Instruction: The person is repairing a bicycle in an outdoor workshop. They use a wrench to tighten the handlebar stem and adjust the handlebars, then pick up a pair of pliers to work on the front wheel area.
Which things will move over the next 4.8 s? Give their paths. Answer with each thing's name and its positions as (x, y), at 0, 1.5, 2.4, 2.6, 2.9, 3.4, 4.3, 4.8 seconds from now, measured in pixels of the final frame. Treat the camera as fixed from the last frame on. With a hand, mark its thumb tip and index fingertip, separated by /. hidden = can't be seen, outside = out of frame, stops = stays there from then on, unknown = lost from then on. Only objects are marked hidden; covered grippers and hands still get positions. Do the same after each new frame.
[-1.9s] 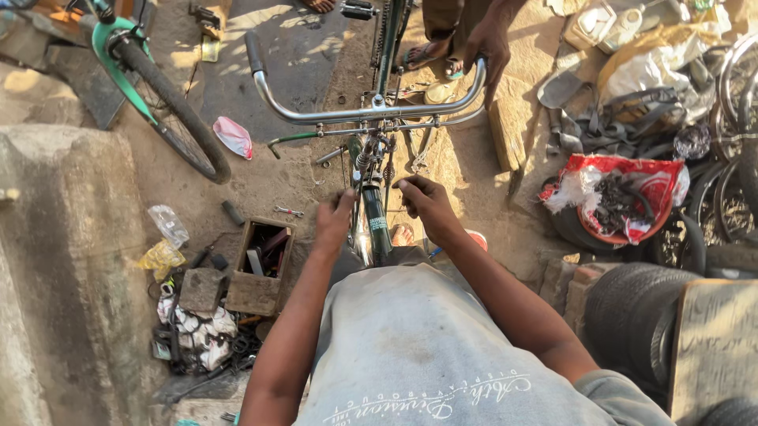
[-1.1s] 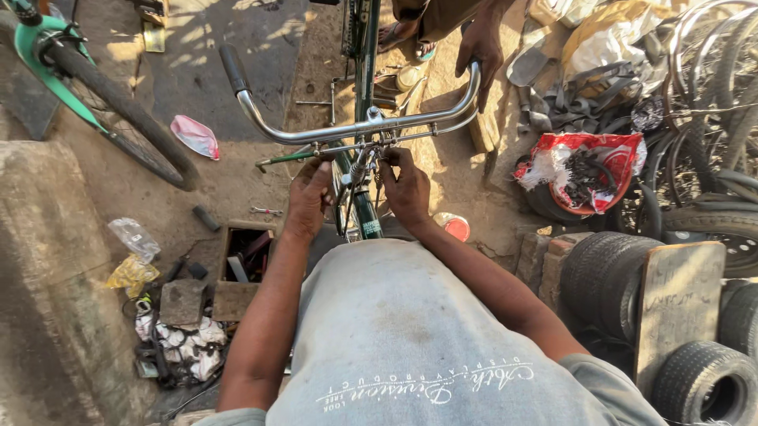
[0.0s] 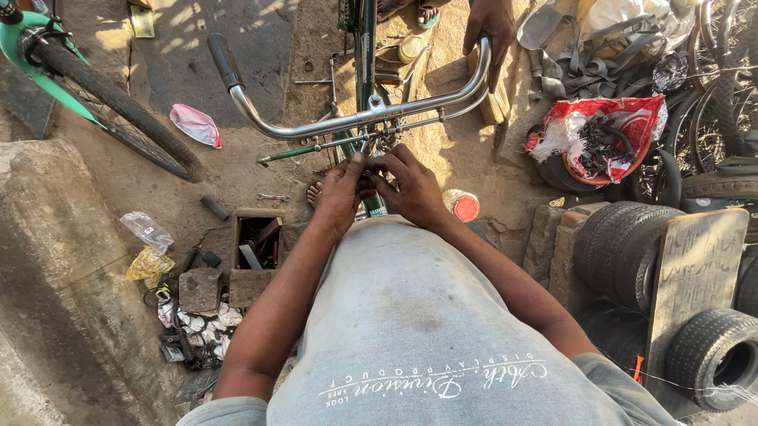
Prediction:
left hand: (358, 155)/(372, 163) (263, 147)/(272, 155) (270, 145)/(280, 151) (275, 146)/(284, 154) (272, 148)/(282, 156) (309, 157)/(315, 162) (367, 125)/(374, 122) (379, 138)/(379, 127)
right hand: (374, 180)/(372, 163) (388, 140)/(385, 147) (393, 140)/(391, 148) (393, 140)/(390, 148) (413, 151)/(412, 150) (388, 152)/(393, 149) (390, 140)/(391, 144) (391, 138)/(391, 139)

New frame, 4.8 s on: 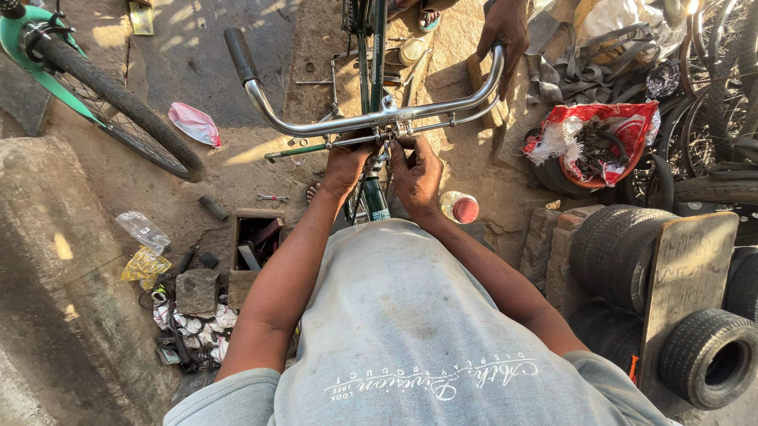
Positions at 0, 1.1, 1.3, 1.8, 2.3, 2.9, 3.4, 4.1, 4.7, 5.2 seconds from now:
green brake lever rod: (296, 151) (302, 145) (305, 143) (302, 141) (305, 142) (300, 137) (291, 128) (279, 123) (276, 139) (272, 139)
left hand: (379, 144)/(379, 133) (282, 130)/(291, 141) (286, 127)/(294, 139) (285, 125)/(293, 137) (287, 126)/(296, 137) (283, 124)/(296, 137) (238, 77)/(265, 98) (223, 42)/(248, 69) (230, 40)/(248, 64) (236, 61)/(250, 80)
right hand: (392, 146)/(392, 147) (396, 142)/(400, 141) (396, 143)/(400, 140) (397, 141)/(399, 137) (394, 146)/(398, 138) (385, 156)/(397, 127) (377, 166)/(398, 133) (383, 176)/(389, 129) (377, 183)/(383, 135) (375, 185)/(379, 134)

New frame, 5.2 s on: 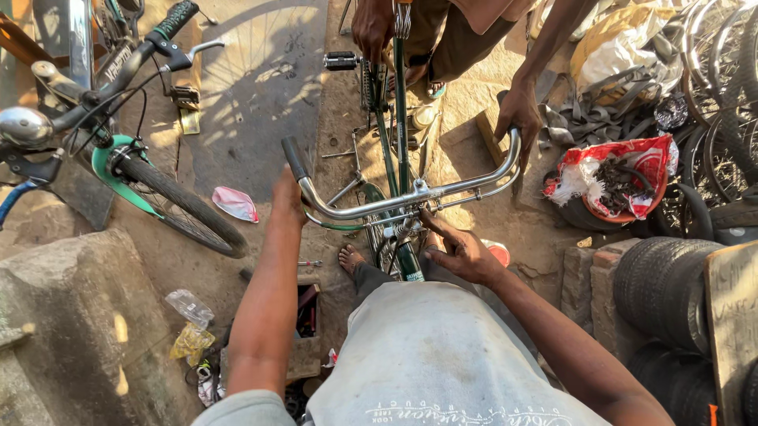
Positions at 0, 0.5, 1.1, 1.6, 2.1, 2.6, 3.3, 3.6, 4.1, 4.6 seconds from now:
left hand: (292, 162)/(303, 174) (287, 173)/(303, 183) (297, 181)/(301, 189) (286, 180)/(294, 186) (276, 205)/(297, 210) (404, 221)/(401, 212) (403, 211)/(397, 203) (399, 212)/(396, 206) (401, 222)/(398, 213) (279, 206)/(299, 220)
right hand: (428, 258)/(426, 212) (429, 258)/(425, 212) (423, 248)/(425, 208) (424, 253)/(423, 214) (422, 236)/(421, 214) (418, 230)/(417, 209) (418, 225)/(417, 214) (417, 225)/(415, 212) (410, 228)/(409, 217) (410, 229)/(411, 223)

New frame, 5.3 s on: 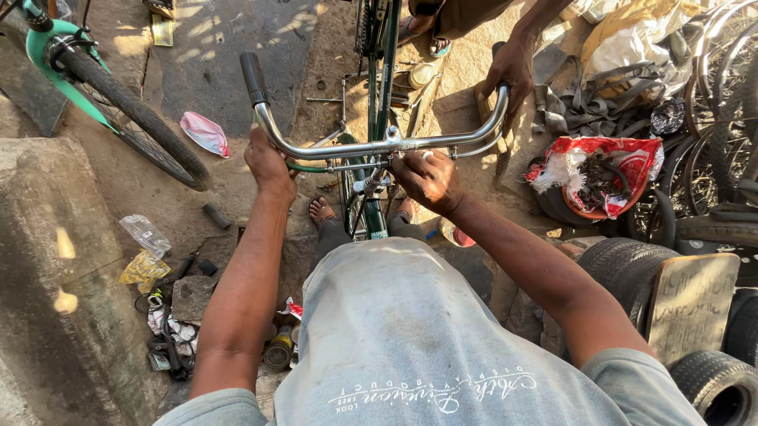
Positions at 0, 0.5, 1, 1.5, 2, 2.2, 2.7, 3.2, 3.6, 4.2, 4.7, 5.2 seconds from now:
green brake lever rod: (303, 168) (289, 171) (289, 171) (289, 171) (289, 171) (289, 174) (290, 172) (294, 174) (290, 162) (292, 162) (298, 172) (295, 172)
left hand: (249, 123)/(271, 136) (383, 176)/(379, 168) (366, 156)/(371, 160) (388, 173)/(388, 169) (336, 179)/(349, 177) (233, 154)/(277, 163) (232, 111)/(251, 125) (242, 117)/(260, 126) (244, 116)/(259, 130) (233, 102)/(255, 117) (246, 126)/(260, 137) (248, 126)/(262, 141)
right hand: (393, 168)/(391, 159) (393, 167)/(392, 149) (388, 166)/(390, 153) (388, 170)/(388, 155) (384, 174)/(390, 165) (385, 173)/(391, 167) (388, 177)/(390, 166) (387, 176)/(389, 165) (388, 171)/(387, 158) (394, 168)/(397, 158) (397, 174)/(400, 168) (398, 175)/(400, 171)

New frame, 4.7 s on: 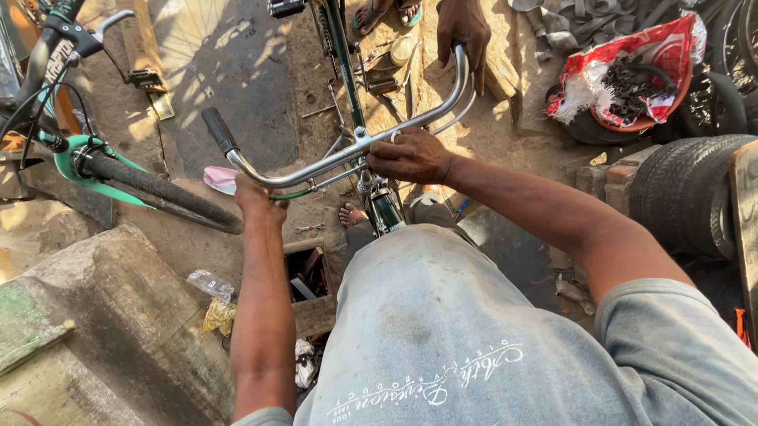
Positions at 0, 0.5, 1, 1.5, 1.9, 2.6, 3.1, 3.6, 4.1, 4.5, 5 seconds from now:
dark green bicycle with chrome handlebar: (364, 153) (365, 153) (365, 145) (374, 142) stops
left hand: (237, 170)/(253, 175) (240, 169)/(256, 178) (244, 162)/(256, 174) (217, 127)/(235, 133) (240, 145)/(256, 145) (264, 169)/(273, 181) (243, 157)/(258, 167) (256, 175)/(270, 186) (270, 174)/(282, 181) (270, 180)/(275, 188) (274, 195)/(277, 204)
right hand: (375, 166)/(374, 160) (377, 166)/(378, 163) (370, 195)/(373, 154) (384, 195)/(386, 151) (386, 193)/(381, 149) (393, 185)/(384, 157) (393, 189)/(383, 164) (388, 173)/(384, 150) (390, 174)/(387, 156) (389, 179)/(387, 161) (397, 183)/(393, 160)

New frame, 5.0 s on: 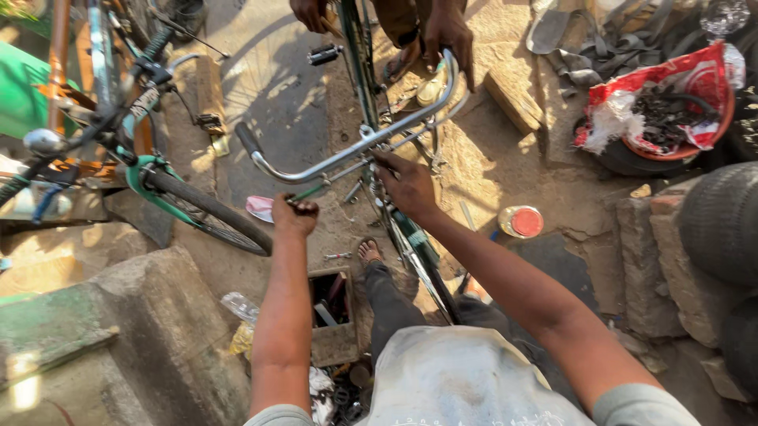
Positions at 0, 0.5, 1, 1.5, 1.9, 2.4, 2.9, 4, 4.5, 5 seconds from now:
green brake lever rod: (306, 194) (325, 195) (311, 175) (301, 167) (298, 173) (298, 173) (303, 169) stops
dark green bicycle with chrome handlebar: (370, 146) (378, 147) (375, 131) (373, 113) (375, 123) (375, 116) (375, 118) stops
left hand: (291, 195)/(292, 203) (300, 187)/(300, 194) (286, 159)/(292, 168) (270, 137)/(272, 153) (265, 138)/(270, 154) (269, 141)/(271, 156) (263, 135)/(270, 151) (270, 141)/(274, 154) (275, 142)/(278, 156) (277, 144)/(277, 157)
right hand: (377, 169)/(375, 150) (379, 159)/(379, 150) (380, 144)/(380, 137) (381, 133)/(379, 123) (379, 139)/(381, 133) (374, 134)/(374, 124) (379, 139)/(380, 132) (391, 139)/(391, 136) (385, 137)/(390, 136) (384, 137)/(391, 132)

